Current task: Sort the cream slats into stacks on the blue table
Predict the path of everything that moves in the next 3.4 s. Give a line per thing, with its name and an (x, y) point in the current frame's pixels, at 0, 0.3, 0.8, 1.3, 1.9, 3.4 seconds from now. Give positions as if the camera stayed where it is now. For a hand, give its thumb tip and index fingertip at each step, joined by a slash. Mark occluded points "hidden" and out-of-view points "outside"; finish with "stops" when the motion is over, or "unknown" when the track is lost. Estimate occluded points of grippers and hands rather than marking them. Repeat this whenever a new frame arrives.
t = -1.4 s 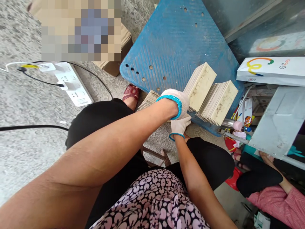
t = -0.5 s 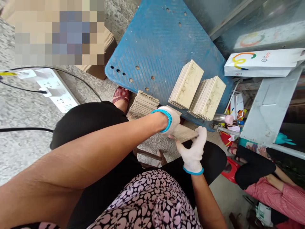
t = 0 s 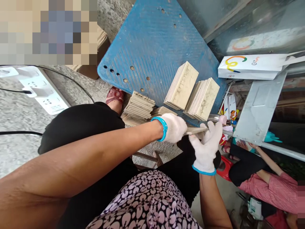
cream slat: (192, 130) (191, 120) (184, 112) (183, 93) (183, 81) (185, 83)
right hand: (191, 136)/(218, 123) (175, 134)/(200, 118) (171, 123)/(191, 109) unknown

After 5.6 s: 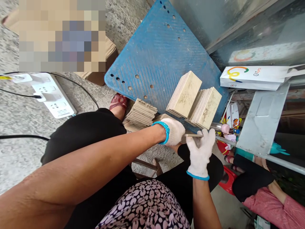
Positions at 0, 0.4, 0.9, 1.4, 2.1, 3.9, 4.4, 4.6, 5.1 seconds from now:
cream slat: (189, 135) (182, 131) (181, 126) (191, 99) (188, 94) stops
left hand: (179, 140)/(176, 139) (188, 125)/(177, 126) (192, 114)/(178, 119) (170, 130)/(170, 123) (169, 126)/(168, 122) (168, 119)/(165, 115) (168, 118)/(165, 115) unknown
right hand: (188, 138)/(212, 130) (170, 143)/(193, 130) (172, 131)/(188, 120) (184, 99)/(194, 98) (182, 93)/(192, 91) (175, 124)/(176, 125) (173, 127)/(174, 128) (171, 132)/(171, 131) (169, 133)/(167, 132)

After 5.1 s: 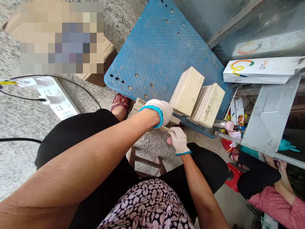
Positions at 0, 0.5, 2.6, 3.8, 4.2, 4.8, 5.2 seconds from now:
cream slat: (164, 128) (179, 130) hidden hidden hidden (191, 91) (191, 91)
left hand: (166, 121)/(166, 117) (188, 126)/(180, 125) (171, 120)/(168, 120) (172, 127)/(170, 123) (172, 126)/(169, 123) unknown
right hand: (171, 131)/(169, 131) (202, 126)/(200, 125) unknown

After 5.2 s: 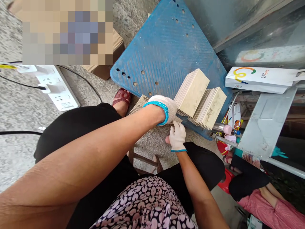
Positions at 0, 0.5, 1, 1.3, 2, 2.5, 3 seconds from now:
cream slat with dark speckles: hidden hidden hidden hidden (167, 128) (191, 128) (197, 116)
left hand: (171, 117)/(169, 114) (172, 118)/(170, 114) (172, 117)/(170, 114) (173, 118)/(170, 114) (172, 118)/(171, 116) (187, 128)/(180, 120) (197, 112)/(190, 115)
right hand: (173, 127)/(173, 122) (169, 129)/(173, 121) (168, 130)/(173, 121) (168, 130)/(171, 125) (175, 129)/(174, 130) (211, 127)/(212, 130) (237, 104)/(224, 103)

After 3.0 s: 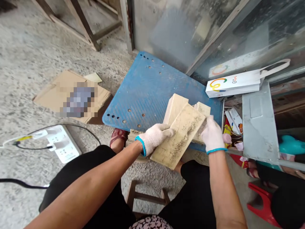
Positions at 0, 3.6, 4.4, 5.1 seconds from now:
cream slat with dark speckles: (179, 136) (184, 115) stops
left hand: (176, 134)/(172, 137) (177, 131)/(175, 114) (178, 140)/(177, 118) (171, 143)/(169, 126)

